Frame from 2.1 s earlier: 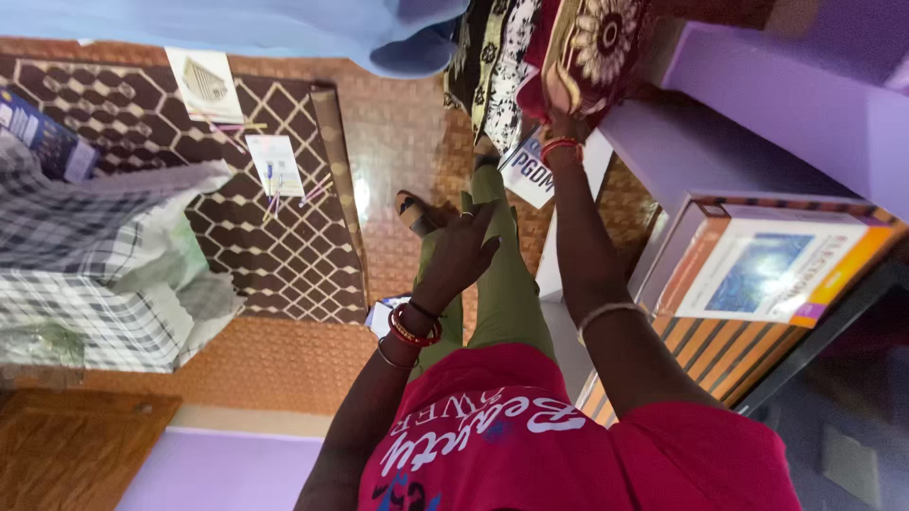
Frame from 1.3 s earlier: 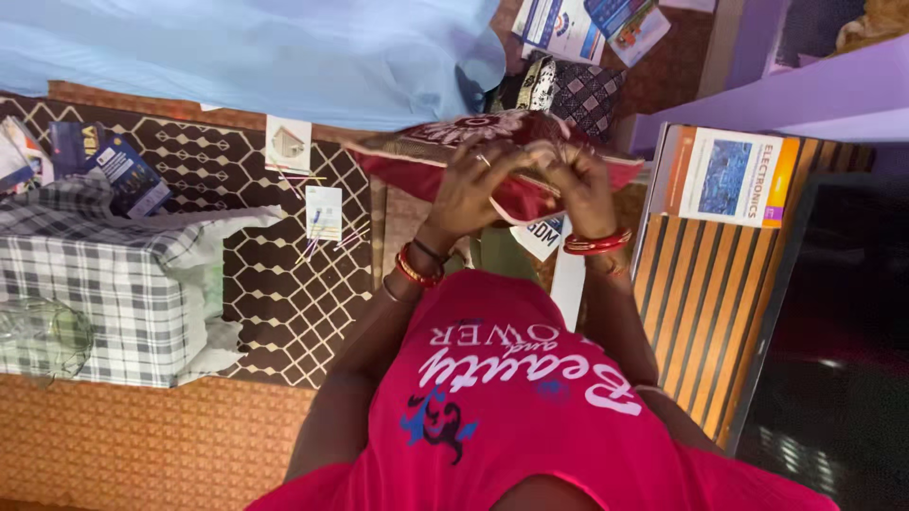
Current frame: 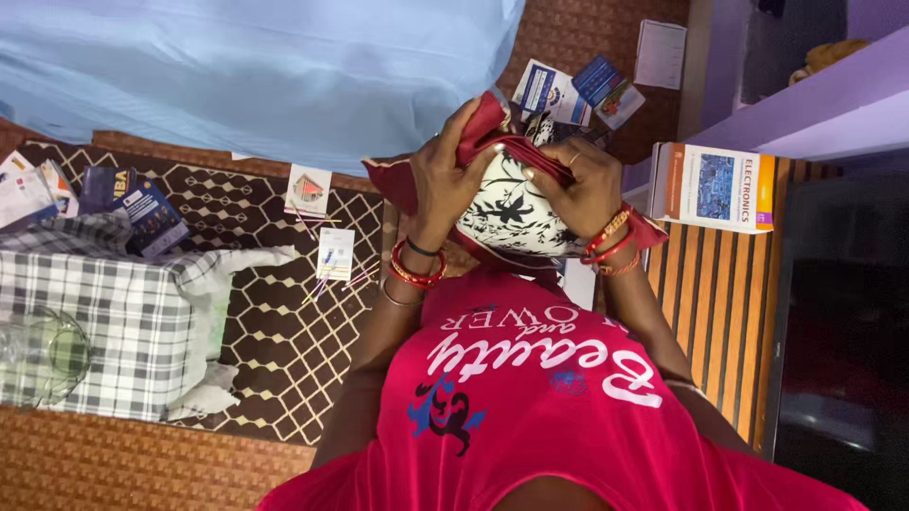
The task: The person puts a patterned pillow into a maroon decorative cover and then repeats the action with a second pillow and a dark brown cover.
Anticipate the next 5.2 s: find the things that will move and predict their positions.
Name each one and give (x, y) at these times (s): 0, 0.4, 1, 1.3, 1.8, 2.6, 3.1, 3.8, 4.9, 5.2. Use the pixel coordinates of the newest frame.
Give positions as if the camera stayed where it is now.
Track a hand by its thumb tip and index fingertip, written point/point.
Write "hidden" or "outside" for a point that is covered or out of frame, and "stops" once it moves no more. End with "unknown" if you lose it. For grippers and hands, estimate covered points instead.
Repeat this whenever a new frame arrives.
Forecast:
maroon decorative cushion cover: (500, 142) (501, 139) (487, 131) (455, 118) (476, 124) (434, 214) (404, 249) (377, 219) (408, 165) (416, 161)
black-and-white floral pillow: (514, 210) (485, 185) (476, 182) (445, 177) (453, 189) (514, 229) (495, 227) (459, 212) (524, 170) (511, 203)
left hand: (502, 146)/(473, 93) (445, 115)/(419, 80) (406, 111)/(378, 85) (341, 111)/(313, 91) (338, 147)/(329, 133) (530, 204)/(503, 138) (483, 184)/(475, 173) (421, 157)/(423, 160) (368, 197)/(361, 178) (350, 206)/(354, 190)
right hand: (535, 169)/(545, 156) (554, 223)/(588, 138) (583, 174)/(597, 129) (577, 182)/(599, 132) (552, 164)/(632, 93) (537, 181)/(544, 172) (515, 176)/(519, 167) (464, 239)/(468, 193) (673, 120)/(659, 121) (634, 135)/(644, 117)

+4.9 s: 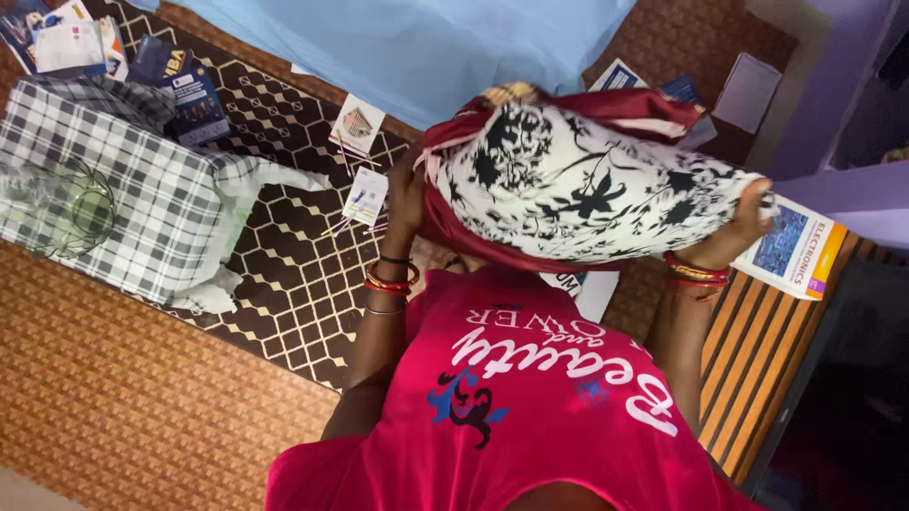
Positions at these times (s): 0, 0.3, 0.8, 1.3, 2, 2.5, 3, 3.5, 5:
maroon decorative cushion cover: (469, 142) (486, 142) (426, 175) (433, 198) (479, 144) (301, 83) (207, 64) (488, 17) (365, 4)
black-and-white floral pillow: (589, 185) (564, 212) (534, 212) (548, 212) (650, 176) (642, 119) (541, 159) (414, 167) (464, 161)
left hand: (420, 161)/(418, 141) (408, 166)/(415, 151) (389, 162)/(399, 154) (439, 156)/(434, 144) (330, 77)/(304, 30) (125, 72)/(153, 78) outside (481, 103)/(491, 86) outside
right hand: (759, 182)/(742, 178) (712, 185)/(725, 170) (581, 258)/(616, 176) (534, 230)/(558, 156) (651, 201)/(711, 152) (694, 200)/(766, 170) (610, 174)/(654, 118) (471, 135)/(481, 75) (485, 153)/(560, 44)

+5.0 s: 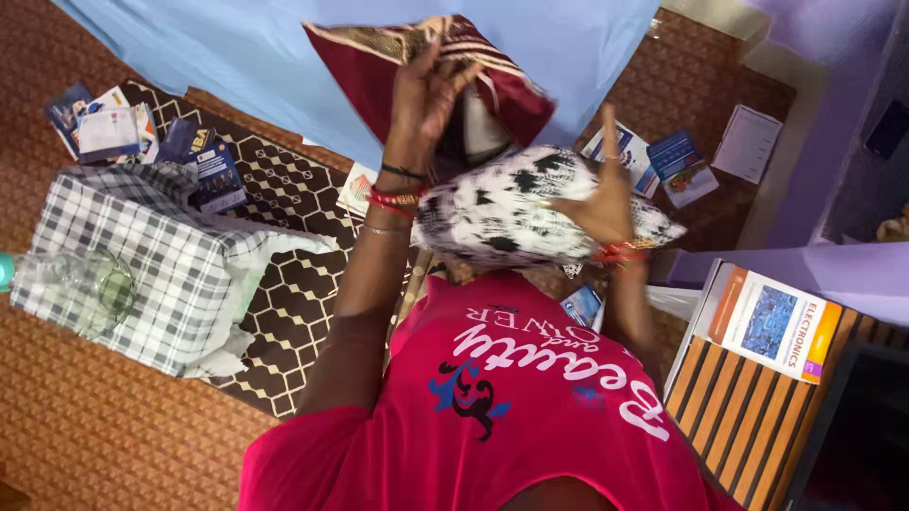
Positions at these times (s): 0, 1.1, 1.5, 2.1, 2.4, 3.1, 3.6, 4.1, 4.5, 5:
maroon decorative cushion cover: (433, 78) (511, 108) (524, 104) (355, 130) (356, 153) (456, 113) (581, 55) (619, 54) (619, 59) (586, 70)
black-and-white floral pillow: (525, 210) (523, 190) (537, 190) (588, 172) (587, 171) (611, 172) (659, 154) (664, 168) (654, 178) (637, 184)
left hand: (431, 41)/(449, 40) (460, 127)/(425, 104) (430, 104)/(442, 103) (431, 92)/(431, 89) (447, 92)/(439, 90) (555, 147)/(557, 113) (477, 139)/(491, 107) (460, 117)/(463, 99) (469, 140)/(470, 138) (442, 118)/(447, 116)
right hand: (545, 203)/(617, 106) (554, 180)/(582, 141) (576, 182)/(611, 144) (647, 187)/(688, 156) (651, 188)/(691, 162) (636, 180)/(675, 160) (758, 172)/(775, 147) (803, 187)/(788, 142) (803, 184)/(783, 150) (787, 169)/(762, 145)

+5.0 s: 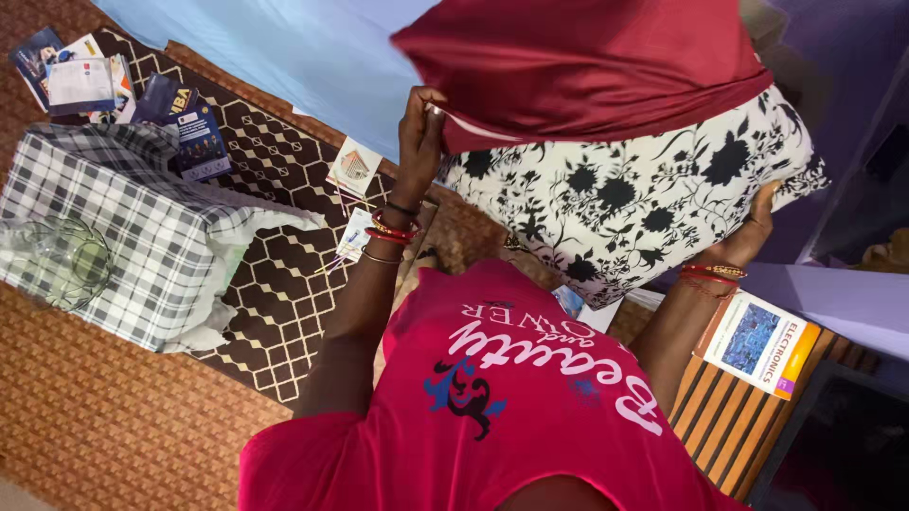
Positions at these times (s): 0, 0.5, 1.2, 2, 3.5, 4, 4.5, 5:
maroon decorative cushion cover: (589, 68) (599, 75) (507, 66) (491, 84) (533, 80) (554, 93) (580, 114) (590, 109)
black-and-white floral pillow: (632, 187) (652, 181) (547, 181) (507, 223) (455, 189) (439, 176) (505, 217) (553, 231)
left hand: (441, 107)/(446, 106) (465, 165)/(486, 132) (481, 134)/(487, 124) (524, 167)/(533, 151) (581, 196)/(602, 147) (585, 244)/(606, 200) (560, 247)/(576, 216) (465, 178)/(462, 80)
right hand: (779, 182)/(757, 157) (795, 171)/(771, 143) (606, 149)/(648, 118) (525, 170)/(536, 139) (593, 149)/(617, 128) (589, 180)/(595, 167) (645, 164)/(642, 152) (705, 165)/(695, 154)

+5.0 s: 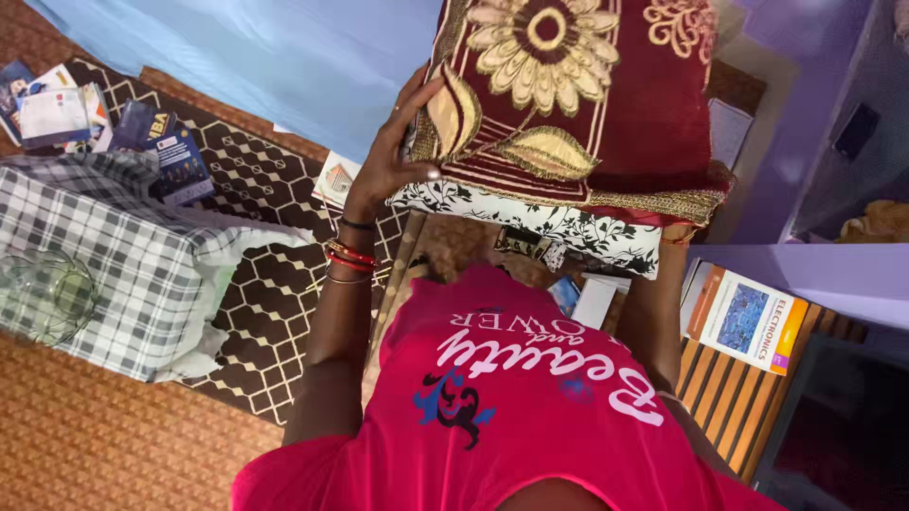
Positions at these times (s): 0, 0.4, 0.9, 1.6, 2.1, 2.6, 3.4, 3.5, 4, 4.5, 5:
maroon decorative cushion cover: (568, 99) (567, 87) (556, 49) (556, 65) (511, 209) (454, 137) (503, 49) (493, 37) (493, 52) (515, 52) (524, 84)
black-and-white floral pillow: (540, 224) (559, 169) (561, 142) (587, 148) (538, 131) (523, 152) (522, 139) (520, 142) (493, 172) (509, 163) (547, 127)
left hand: (446, 178)/(436, 78) (414, 130)/(423, 107) (403, 147)/(411, 138) (427, 170)/(408, 102) (426, 152)/(403, 121) (380, 144)/(417, 130) (474, 106)/(478, 82) (479, 97)/(483, 68) (490, 98)/(466, 76) (470, 55)/(455, 42) (559, 110)/(553, 77)
right hand: (689, 148)/(679, 138) (687, 146)/(673, 138) (684, 144)/(674, 135) (701, 131)/(700, 121) (581, 188)/(573, 184) (602, 155)/(605, 131) (581, 117)/(583, 121) (560, 127)/(576, 112) (511, 144)/(549, 120) (533, 137)/(576, 121) (552, 102)/(580, 97)

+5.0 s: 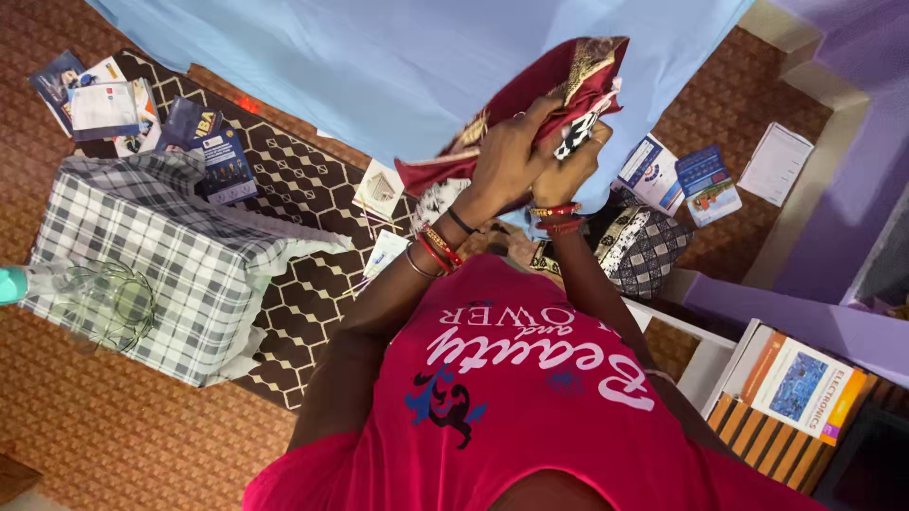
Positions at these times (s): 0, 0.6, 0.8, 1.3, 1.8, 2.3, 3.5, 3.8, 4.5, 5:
maroon decorative cushion cover: (525, 106) (532, 95) (513, 95) (505, 86) (507, 119) (531, 113) (583, 108) (588, 111) (603, 123) (601, 127)
black-and-white floral pillow: (547, 149) (538, 147) (513, 141) (520, 131) (509, 156) (514, 169) (544, 174) (540, 158) (543, 177) (543, 169)
left hand: (557, 133)/(552, 101) (508, 155)/(530, 122) (498, 150)/(510, 121) (486, 139)/(505, 112) (488, 145)/(515, 121) (505, 154)/(513, 131) (476, 178)/(479, 169) (475, 148)/(477, 145) (482, 166)/(488, 142) (483, 136)/(482, 129)
right hand: (554, 124)/(583, 121) (574, 116)/(608, 104) (549, 152)/(586, 107) (536, 146)/(558, 134) (527, 158)/(543, 114) (536, 155)/(541, 143) (595, 145)/(604, 142) (598, 145)/(609, 143) (618, 158)/(629, 153) (617, 163)/(628, 159)

